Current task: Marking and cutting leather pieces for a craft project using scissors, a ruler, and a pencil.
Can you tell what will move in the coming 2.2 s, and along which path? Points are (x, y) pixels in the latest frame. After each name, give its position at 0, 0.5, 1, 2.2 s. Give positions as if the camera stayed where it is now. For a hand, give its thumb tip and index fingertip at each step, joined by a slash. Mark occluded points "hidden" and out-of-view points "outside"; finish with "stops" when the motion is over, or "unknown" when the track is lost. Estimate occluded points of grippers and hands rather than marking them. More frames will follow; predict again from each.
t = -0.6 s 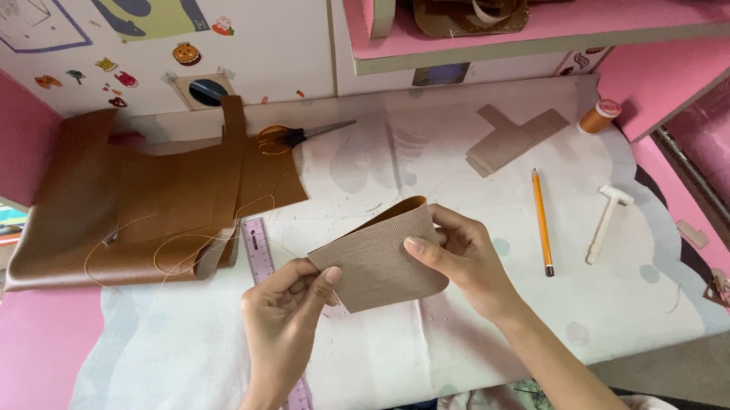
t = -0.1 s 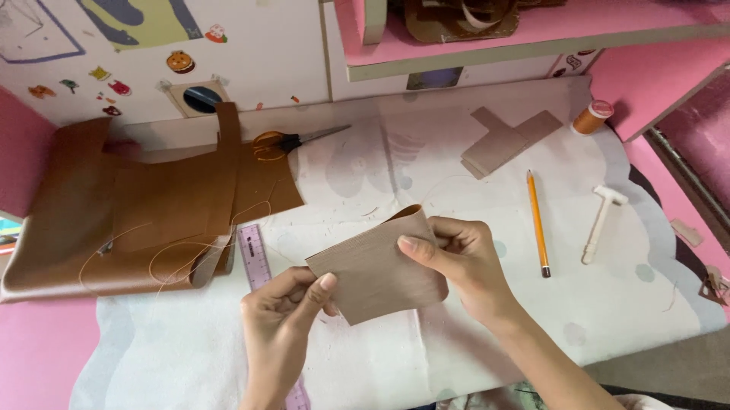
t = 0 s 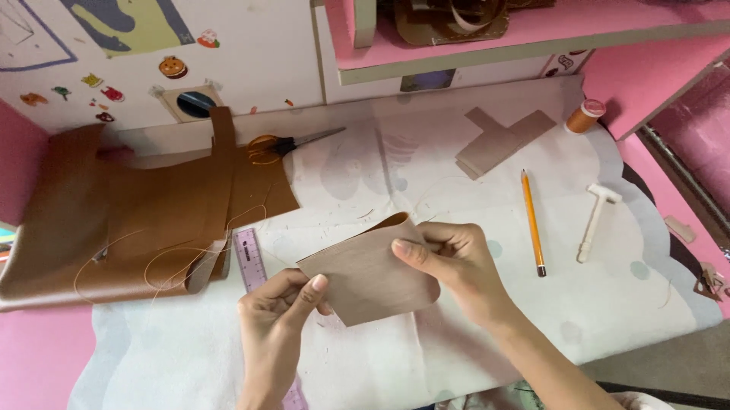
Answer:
folded brown leather piece with beige backing: (370, 273) (363, 297) (375, 331) (406, 255)
left hand: (323, 278)/(326, 293) (377, 309)/(360, 274) (338, 300)/(337, 309) (373, 315)/(369, 318)
right hand: (394, 245)/(433, 268) (372, 295)/(368, 293) (379, 314)/(399, 334) (428, 213)/(425, 224)

